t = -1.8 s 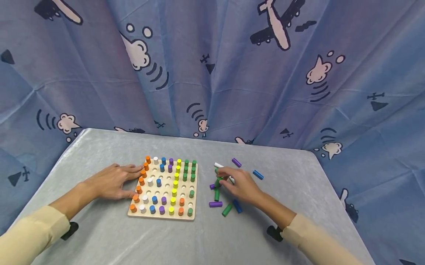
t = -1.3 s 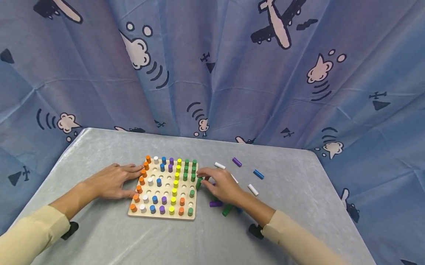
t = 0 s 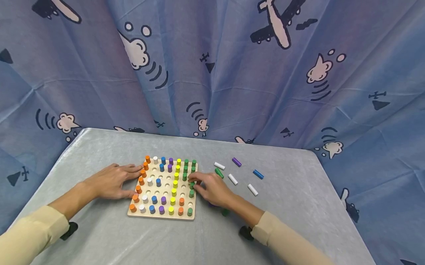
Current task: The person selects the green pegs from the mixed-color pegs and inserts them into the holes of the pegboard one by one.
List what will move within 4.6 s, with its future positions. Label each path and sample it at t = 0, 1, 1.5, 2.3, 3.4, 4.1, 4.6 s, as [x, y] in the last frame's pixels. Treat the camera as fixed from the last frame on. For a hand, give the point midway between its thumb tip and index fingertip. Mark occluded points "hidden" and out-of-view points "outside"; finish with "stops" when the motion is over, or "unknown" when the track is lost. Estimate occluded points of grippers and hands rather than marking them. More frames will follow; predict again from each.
green peg: [219, 173] [219, 173] [219, 173] [218, 173] [199, 174] [187, 182] [185, 184]
right hand: [197, 183] [227, 173] [227, 175] [227, 170] [208, 171] [194, 178] [192, 181]

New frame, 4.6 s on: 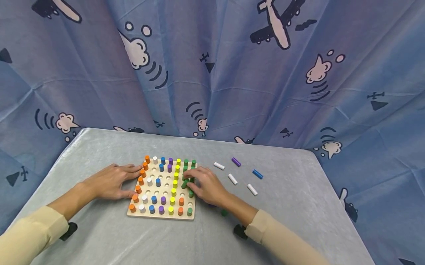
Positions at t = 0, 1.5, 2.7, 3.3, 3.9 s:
right hand: [192, 180] [214, 177] [224, 189] [224, 190] [224, 185]

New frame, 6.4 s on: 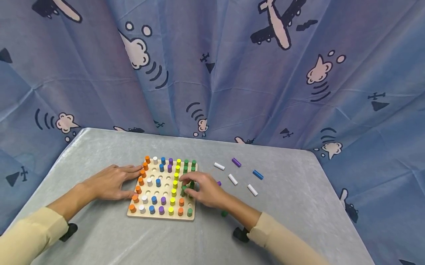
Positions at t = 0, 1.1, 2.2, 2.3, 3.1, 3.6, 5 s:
green peg: [224, 213] [224, 213] [224, 213] [224, 213] [227, 210] [227, 209] [201, 199]
right hand: [189, 186] [188, 188] [212, 187] [218, 189] [236, 205] [235, 203] [207, 193]

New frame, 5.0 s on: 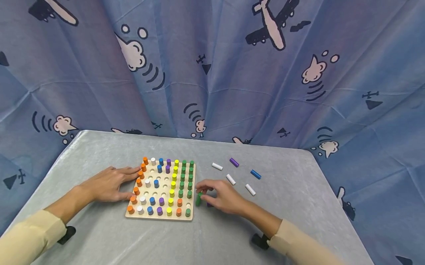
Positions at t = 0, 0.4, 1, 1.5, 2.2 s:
green peg: [199, 199] [191, 200] stops
right hand: [205, 193] [197, 194] [194, 196] [192, 200] [208, 189]

